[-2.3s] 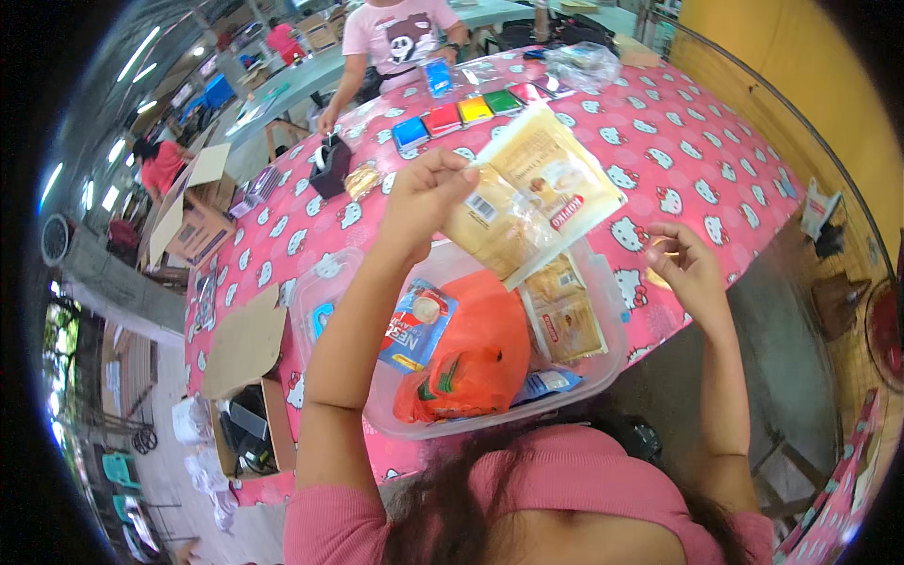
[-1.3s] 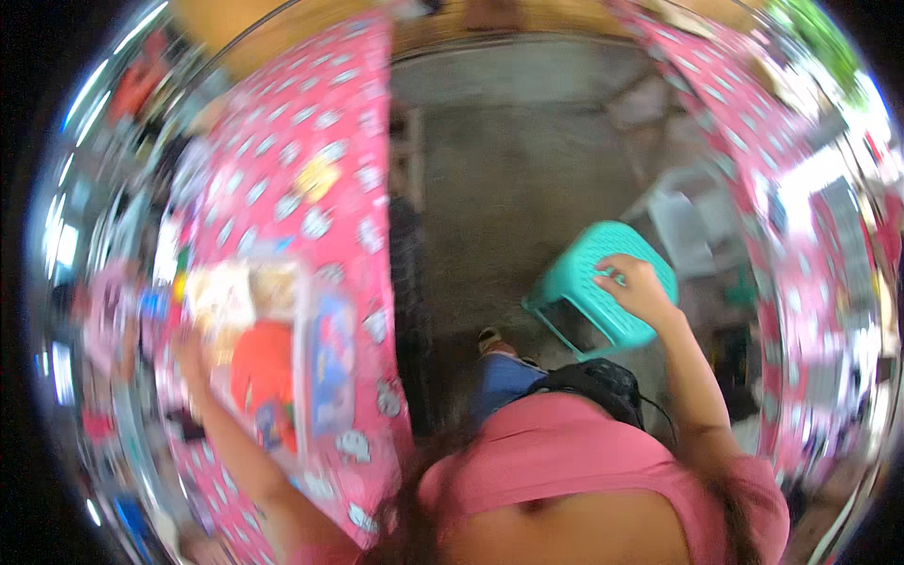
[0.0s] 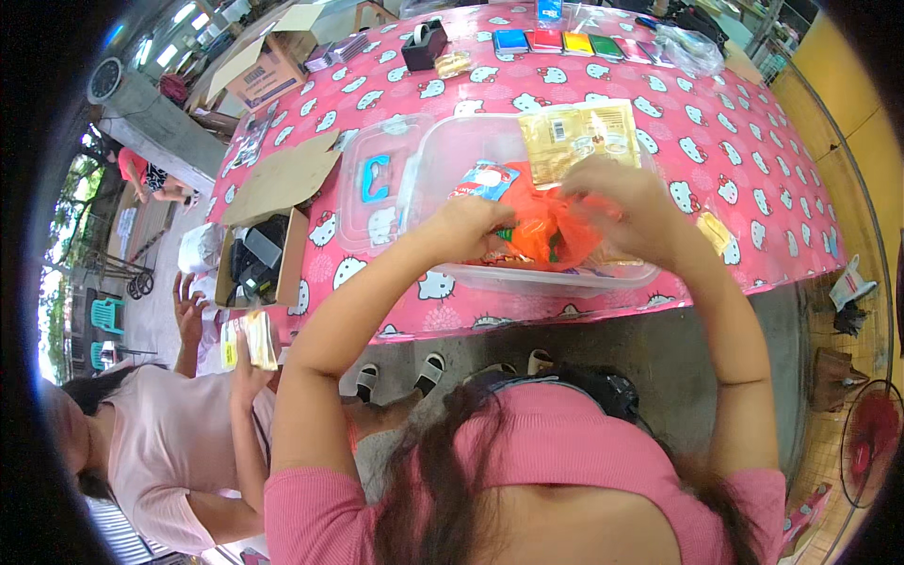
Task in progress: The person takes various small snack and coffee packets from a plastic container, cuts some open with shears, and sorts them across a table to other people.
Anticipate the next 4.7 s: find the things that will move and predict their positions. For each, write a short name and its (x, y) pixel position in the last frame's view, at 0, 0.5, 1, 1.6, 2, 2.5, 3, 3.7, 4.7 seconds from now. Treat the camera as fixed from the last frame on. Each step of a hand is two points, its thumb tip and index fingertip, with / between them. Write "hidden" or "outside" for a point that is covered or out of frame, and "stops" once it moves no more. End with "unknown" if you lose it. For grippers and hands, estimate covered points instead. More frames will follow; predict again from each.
orange Bravo biscuit multipack: (520, 237) (498, 198) (522, 182) (496, 193) (488, 200) (485, 193) (498, 174) (506, 189) (470, 195)
orange plastic bag: (554, 223) (500, 215) (522, 204) (504, 218) (500, 222) (498, 223) (515, 209) (513, 222) (504, 216)
small orange and blue snack packet: hidden hidden hidden hidden hidden hidden hidden (496, 134) (235, 190)
left hand: (500, 254)/(507, 224) (488, 176)/(482, 166) (513, 171)/(498, 153) (487, 152)/(480, 146) (468, 160)/(462, 158) (441, 192)/(435, 189) (482, 183)/(461, 167) (477, 144)/(477, 135) (291, 215)/(300, 194)
right hand: (583, 208)/(573, 188) (535, 207)/(547, 193) (535, 142)/(538, 145) (493, 156)/(490, 149) (473, 158)/(472, 159) (490, 140)/(486, 146) (500, 133)/(496, 138) (475, 160)/(475, 160) (491, 158)/(476, 150)

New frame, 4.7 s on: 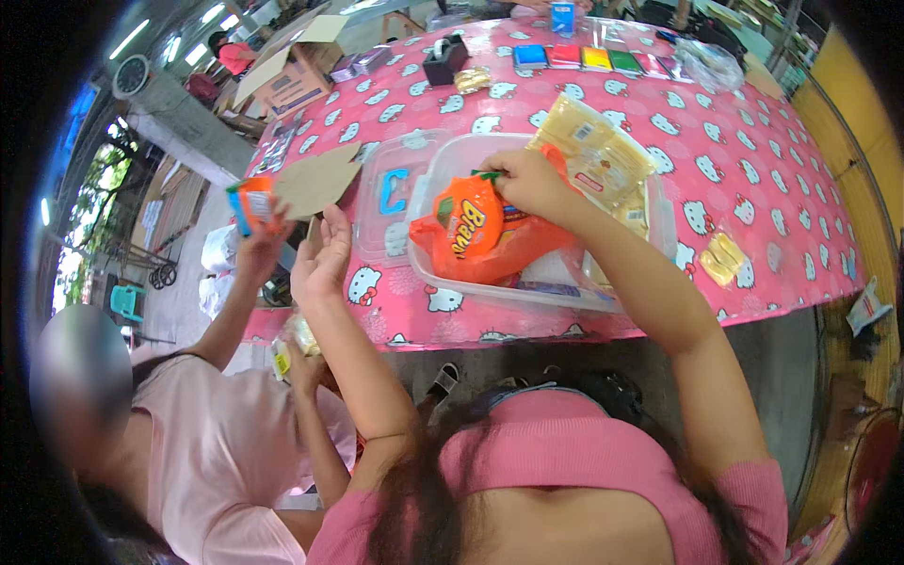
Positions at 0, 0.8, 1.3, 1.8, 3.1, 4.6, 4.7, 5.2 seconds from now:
orange Bravo biscuit multipack: (472, 216) (480, 200) (480, 200) (480, 200) (480, 200) (480, 200) (480, 200) (475, 222)
orange plastic bag: (506, 237) (530, 199) stops
left hand: (305, 230)/(314, 210) (498, 238)/(506, 241) (535, 209)/(543, 199) (555, 560)/(567, 553) outside (530, 340)/(538, 316) (514, 254)/(506, 217) (466, 209)/(448, 174)
right hand: (494, 180)/(480, 171) (613, 370)/(624, 350) (594, 475)/(601, 470) (401, 509)/(397, 508) (432, 561)/(433, 562) outside outside (707, 270)/(703, 277)

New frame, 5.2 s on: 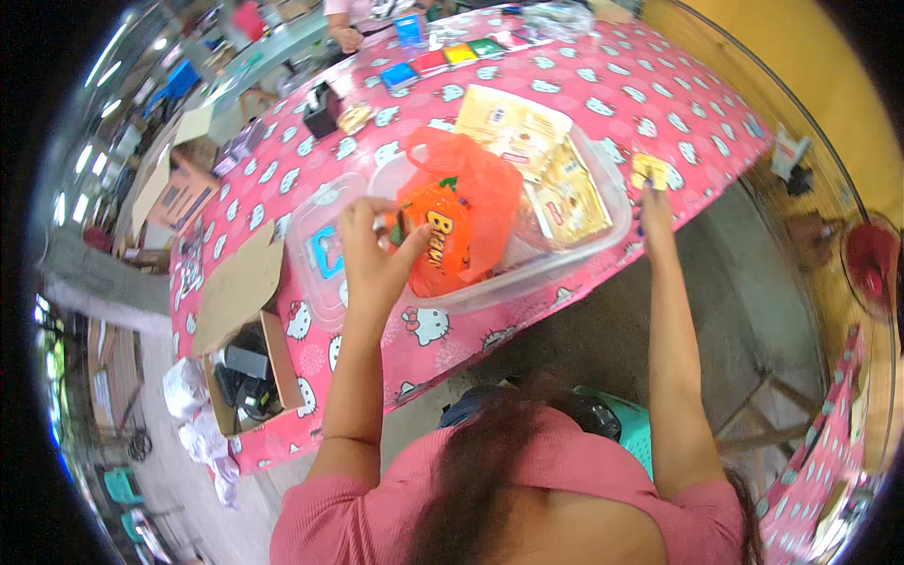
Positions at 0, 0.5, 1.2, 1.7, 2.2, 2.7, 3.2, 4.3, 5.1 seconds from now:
Kopiko Blanca twin coffee sachet: (511, 129) (511, 129) (454, 108) (418, 130) (401, 130) (399, 130) (403, 136) (442, 132) (362, 150)
orange Bravo biscuit multipack: (431, 234) (409, 235) (433, 258) stops
blue-handled shears: (646, 198) (439, 204) (511, 77) (530, 201) (498, 197) (491, 195) (501, 200) (541, 210) (621, 175)
left hand: (416, 226)/(385, 201) (406, 240)/(379, 212) (413, 115)/(489, 139) (368, 164)/(387, 110) (389, 166)/(381, 117) (382, 171)/(379, 117) (388, 169)/(389, 116) (402, 173)/(424, 117) (389, 190)/(392, 147)
right hand: (639, 185)/(637, 193) (457, 226)/(444, 195) (506, 101)/(501, 65) (546, 199)/(525, 198) (509, 205)/(492, 200) (505, 203)/(504, 227) (500, 215)/(515, 233) (544, 195)/(543, 252) (599, 132)/(599, 124)

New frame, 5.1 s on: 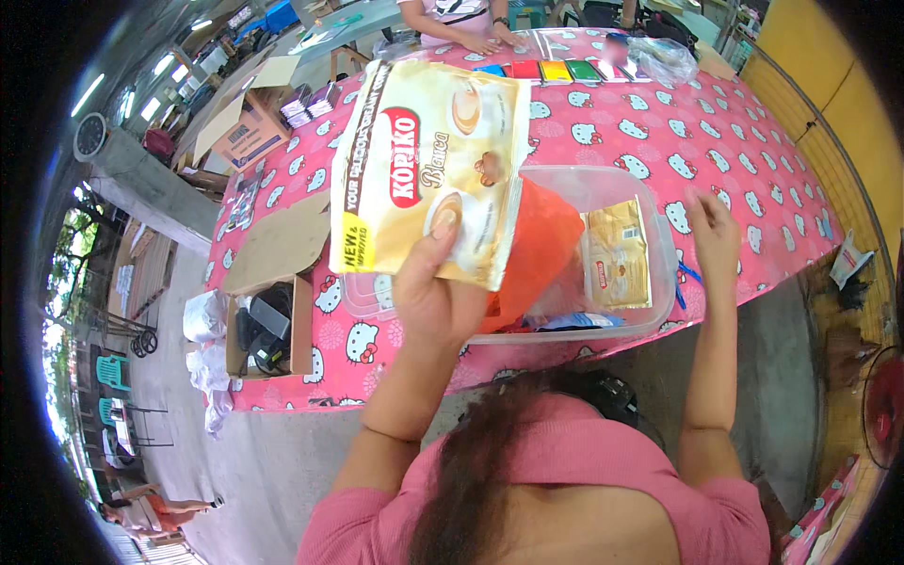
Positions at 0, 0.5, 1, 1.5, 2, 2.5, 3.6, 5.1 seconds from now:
Kopiko Blanca twin coffee sachet: (429, 169) (501, 217) (511, 250) (538, 261) (518, 201) (538, 195) (496, 187) (604, 311)
blue-handled shears: (684, 280) (684, 280) (684, 280) (684, 280) (671, 275) (722, 229) (711, 215) (738, 185)
left hand: (441, 231)/(459, 179) (423, 203)/(319, 99) (491, 206)/(489, 197) (481, 218)/(497, 215) (438, 168)/(445, 172) (463, 193)/(456, 144) (496, 222)/(446, 144) (578, 285)/(593, 234)
right hand: (681, 206)/(683, 196) (560, 190)/(548, 175) (535, 199)/(534, 183) (537, 200)/(538, 203) (670, 270)/(687, 257) (731, 218)/(715, 222) (682, 225)/(701, 205) (708, 205)/(716, 195)

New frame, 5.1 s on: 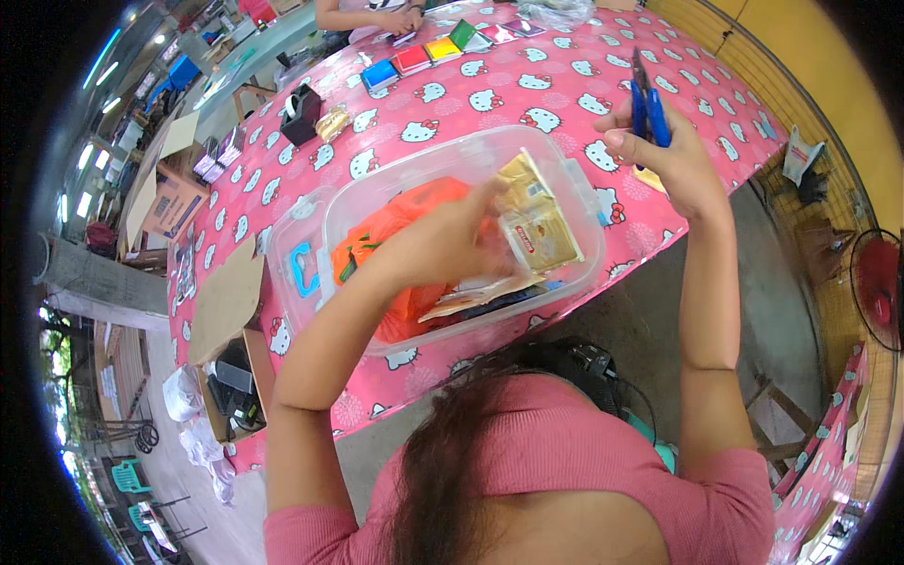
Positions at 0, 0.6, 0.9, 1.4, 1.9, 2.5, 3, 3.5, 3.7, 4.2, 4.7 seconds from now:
Kopiko Blanca twin coffee sachet: (477, 297) (477, 297) (477, 297) (477, 297) (511, 275) (506, 207) (595, 134) (605, 162) stops
small Kopiko coffee sachet: (534, 215) (533, 216) (494, 209) (625, 105) (608, 180) stops
blue-handled shears: (646, 106) (704, 148) (672, 143) (705, 80) (660, 107) (534, 121) (642, 130) (697, 213) (715, 210) (706, 196) (666, 192)
blue Nescafe sachet: hidden hidden hidden hidden (505, 281) (505, 281) (505, 281) (512, 283) (488, 255) (499, 278) (509, 267)
left hand: (495, 261)/(498, 203) (564, 209)/(537, 198) (489, 192)/(497, 164) (456, 199)/(444, 159) (486, 293)/(490, 284) (479, 189)/(483, 165) (474, 227)/(465, 191) (491, 285)/(500, 261) (466, 274)/(474, 257) (470, 287)/(479, 274) (473, 281)/(471, 278)
right hand: (608, 136)/(620, 123) (678, 161)/(675, 147) (638, 162)/(638, 145) (649, 97)/(657, 87) (633, 126)/(656, 111) (523, 154)/(517, 121) (631, 138)/(640, 122) (665, 218)/(675, 204) (682, 213)/(692, 200) (679, 194)/(690, 179) (654, 207)/(672, 188)

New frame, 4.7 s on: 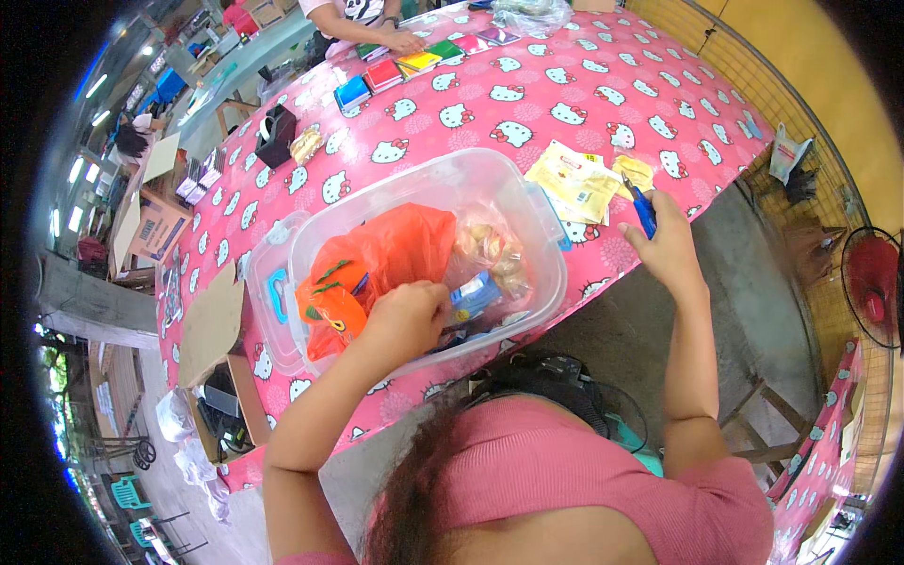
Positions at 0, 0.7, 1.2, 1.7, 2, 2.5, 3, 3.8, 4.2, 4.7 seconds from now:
orange Bravo biscuit multipack: (336, 298) (336, 298) (336, 298) (360, 276) (364, 266) (360, 269) stops
blue-handled shears: (641, 206) (496, 242) (461, 281) hidden hidden hidden hidden hidden hidden hidden
blue Nescafe sachet: (473, 295) (469, 318) (444, 323) hidden hidden hidden hidden hidden hidden hidden
left hand: (438, 310)/(437, 307) (438, 330)/(454, 316) (371, 316)/(291, 253) (348, 267)/(346, 243) (355, 255)/(349, 237) (350, 259)/(344, 240) (353, 258)/(345, 237) stops
right hand: (626, 226)/(647, 204) (493, 273)/(497, 225) (453, 307)/(470, 262) (455, 321)/(450, 275) (446, 335)/(451, 306) (408, 341)/(410, 324) (446, 311)/(426, 309) (464, 307)/(443, 314) (468, 303)/(449, 311) (473, 301)/(432, 309)

